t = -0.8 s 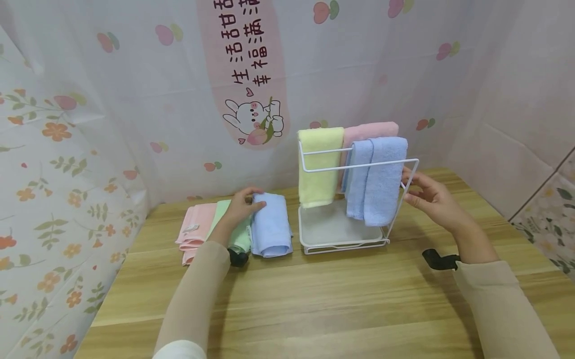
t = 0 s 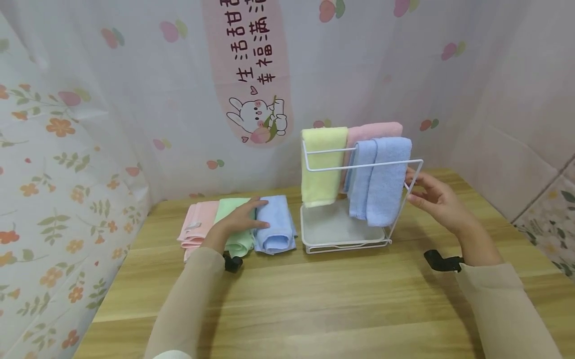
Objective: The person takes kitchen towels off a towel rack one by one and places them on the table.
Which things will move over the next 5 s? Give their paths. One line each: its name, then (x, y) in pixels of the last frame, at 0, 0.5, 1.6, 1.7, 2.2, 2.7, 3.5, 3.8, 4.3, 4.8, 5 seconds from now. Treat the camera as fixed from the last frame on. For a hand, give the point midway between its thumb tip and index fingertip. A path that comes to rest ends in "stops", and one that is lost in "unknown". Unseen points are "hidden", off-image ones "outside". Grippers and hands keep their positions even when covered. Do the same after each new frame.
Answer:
blue folded towel: (380, 181) (380, 181) (380, 181) (380, 181) (380, 181) (380, 181) (383, 180) (378, 177) (377, 173) (380, 166) (381, 162)
left hand: (271, 213) (268, 196) (331, 145) (339, 142) (359, 144) (375, 147) (379, 148) (377, 142) (377, 140) (376, 135) (375, 132)

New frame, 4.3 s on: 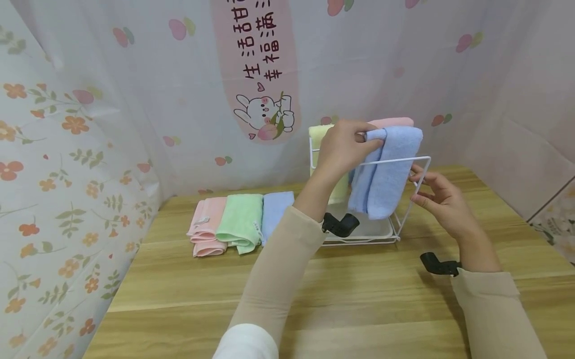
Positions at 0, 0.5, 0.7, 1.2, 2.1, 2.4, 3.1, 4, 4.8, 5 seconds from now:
blue folded towel: (385, 172) (388, 165) (389, 161) (389, 150) (353, 138) (341, 135) (323, 128) (301, 115) (275, 137) (268, 142)
left hand: (385, 138) (384, 133) (383, 129) (378, 124) (332, 115) (317, 112) (292, 112) (264, 101) (239, 115) (233, 122)

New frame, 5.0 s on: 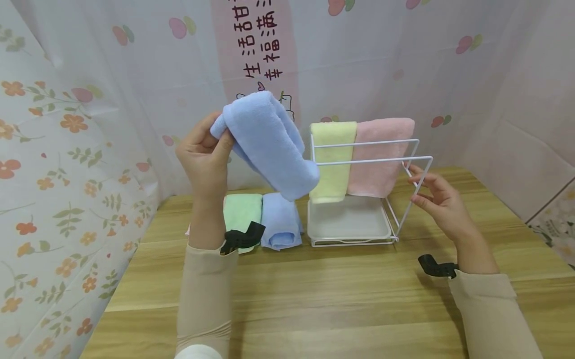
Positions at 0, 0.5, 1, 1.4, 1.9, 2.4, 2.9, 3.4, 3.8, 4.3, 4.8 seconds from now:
blue folded towel: (269, 142) (256, 185) (253, 220) hidden hidden (199, 288) (207, 271) (202, 275) (203, 274) (208, 285) (208, 285)
left hand: (234, 121) (234, 153) (229, 190) (209, 209) (185, 240) (187, 251) (198, 240) (195, 244) (194, 245) (190, 248) (187, 240)

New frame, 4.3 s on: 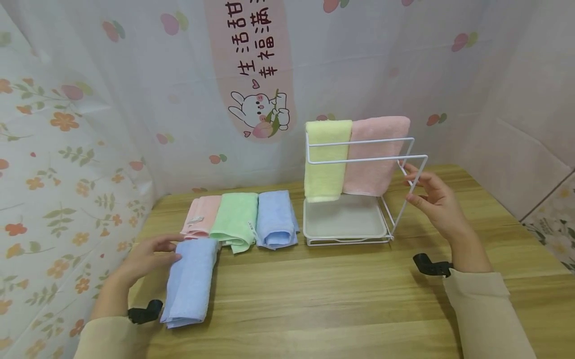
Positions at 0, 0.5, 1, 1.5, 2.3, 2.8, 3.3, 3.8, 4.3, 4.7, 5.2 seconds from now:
left hand: (185, 248) (182, 240) (195, 218) (232, 201) (276, 150) (303, 131) (313, 128) (317, 127) (318, 129) (321, 128) (321, 122)

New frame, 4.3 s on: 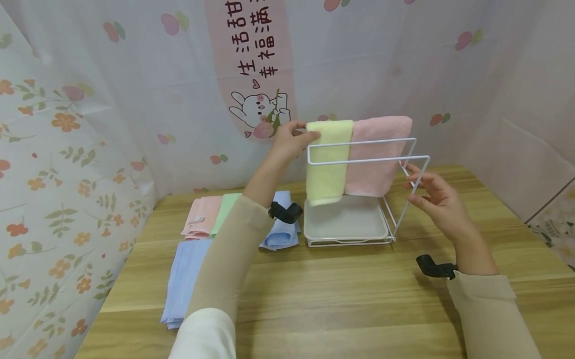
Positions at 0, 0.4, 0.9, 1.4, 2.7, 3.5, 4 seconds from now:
yellow folded towel: (328, 162) (327, 161) (325, 157) (328, 144) (300, 113) (279, 110) hidden
left hand: (319, 129) (322, 128) (322, 122) (316, 108) (269, 93) (242, 93) unknown

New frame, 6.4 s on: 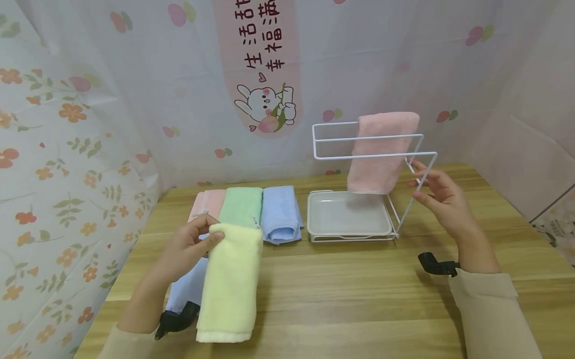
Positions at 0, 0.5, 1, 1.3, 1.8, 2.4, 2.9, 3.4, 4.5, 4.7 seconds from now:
yellow folded towel: (231, 283) (238, 263) (238, 263) (241, 272) (240, 284) stops
left hand: (225, 236) (229, 228) (234, 231) (237, 238) (231, 238) (229, 225) (246, 189) (284, 146) (370, 109) (375, 111)

